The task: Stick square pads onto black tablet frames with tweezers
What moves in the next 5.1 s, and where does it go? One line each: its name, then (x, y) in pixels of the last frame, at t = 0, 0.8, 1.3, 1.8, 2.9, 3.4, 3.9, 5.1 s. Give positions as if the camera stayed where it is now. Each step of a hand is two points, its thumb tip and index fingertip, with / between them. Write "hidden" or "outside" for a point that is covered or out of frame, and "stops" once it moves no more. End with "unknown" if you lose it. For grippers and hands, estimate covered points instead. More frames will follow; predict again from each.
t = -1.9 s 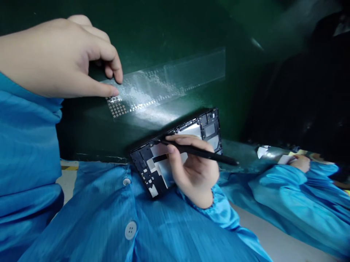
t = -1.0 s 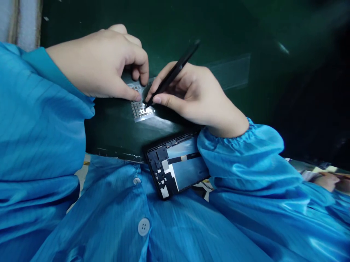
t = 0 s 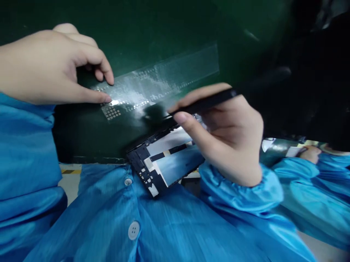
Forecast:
black tweezers: (219, 98) (166, 63) (239, 118) (146, 80) (261, 161) (258, 165) (309, 158) (244, 116)
black tablet frame: (168, 154) (168, 154) (168, 154) (168, 154) (175, 147) (169, 146) (165, 146) (170, 149)
right hand: (170, 116)/(174, 108) (142, 96)/(147, 91) (206, 114)/(210, 115) (122, 111)/(127, 104) (242, 157)/(243, 156) (229, 160)/(239, 159) (253, 150)/(265, 146) (208, 117)/(212, 116)

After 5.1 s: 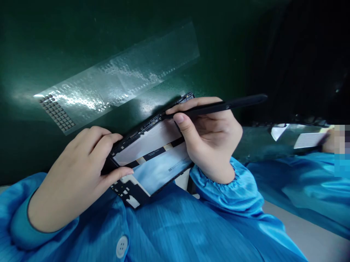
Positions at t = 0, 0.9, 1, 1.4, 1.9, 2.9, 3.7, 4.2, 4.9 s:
black tweezers: (216, 108) (349, 126) hidden hidden hidden outside outside (142, 151) (15, 17)
black tablet frame: (153, 151) (185, 89) outside outside outside outside hidden hidden hidden
black tablet frame: hidden hidden hidden outside hidden (145, 151) stops
left hand: (131, 167)/(124, 137) (121, 142)/(115, 112) (123, 129)/(111, 100) (123, 129)/(115, 98) unknown
right hand: (175, 113)/(179, 111) (231, 115)/(220, 106) unknown

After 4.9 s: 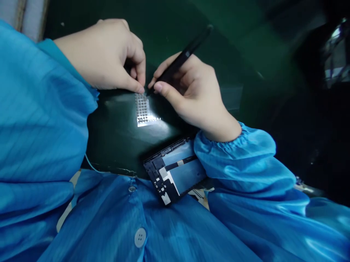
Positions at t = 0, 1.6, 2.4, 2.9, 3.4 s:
black tweezers: (179, 60) (213, 102) (268, 99) (252, 142) (178, 64)
left hand: (147, 83)/(136, 82) (158, 83)/(136, 81) (152, 82)/(136, 82) unknown
right hand: (147, 83)/(155, 77) (170, 121)/(176, 112) (221, 104)/(226, 101) (216, 136)/(223, 131) (145, 101)/(152, 87)

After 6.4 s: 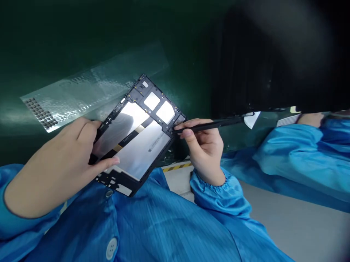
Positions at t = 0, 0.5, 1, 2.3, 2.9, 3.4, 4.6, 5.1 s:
black tweezers: (211, 125) (195, 169) hidden hidden (20, 82) (17, 84) (10, 87) (17, 88)
black tablet frame: hidden hidden hidden (100, 177) (71, 171) stops
left hand: (119, 159)/(100, 141) (123, 163)/(111, 125) (79, 116)/(67, 98) (117, 147)/(122, 138) (47, 110)/(46, 100) (50, 108)/(47, 94) (53, 111)/(43, 91) (55, 113)/(47, 93)
right hand: (183, 129)/(186, 127) (176, 170)/(174, 172) unknown

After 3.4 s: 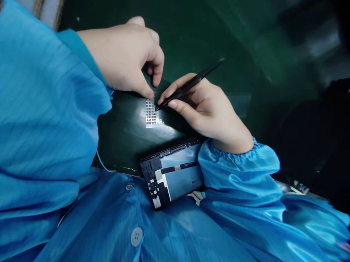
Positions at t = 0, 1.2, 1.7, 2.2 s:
black tweezers: (189, 84) (205, 93) (193, 90) (219, 164)
left hand: (149, 97)/(151, 83) (152, 101)/(149, 78) (151, 103)/(150, 81) (181, 97)/(151, 79)
right hand: (163, 104)/(164, 96) (174, 110)/(174, 105) (158, 110)/(163, 100) (198, 157)/(201, 153)

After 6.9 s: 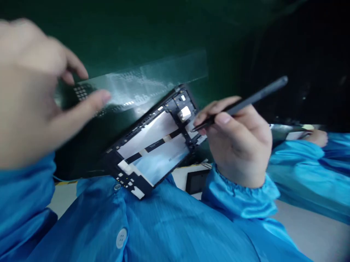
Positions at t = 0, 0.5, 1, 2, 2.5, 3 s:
black tweezers: (240, 105) (240, 148) (203, 181) hidden hidden (319, 195)
right hand: (215, 110)/(212, 112) (212, 147)/(215, 144) (188, 181)/(188, 182) outside outside (340, 177)/(265, 193)

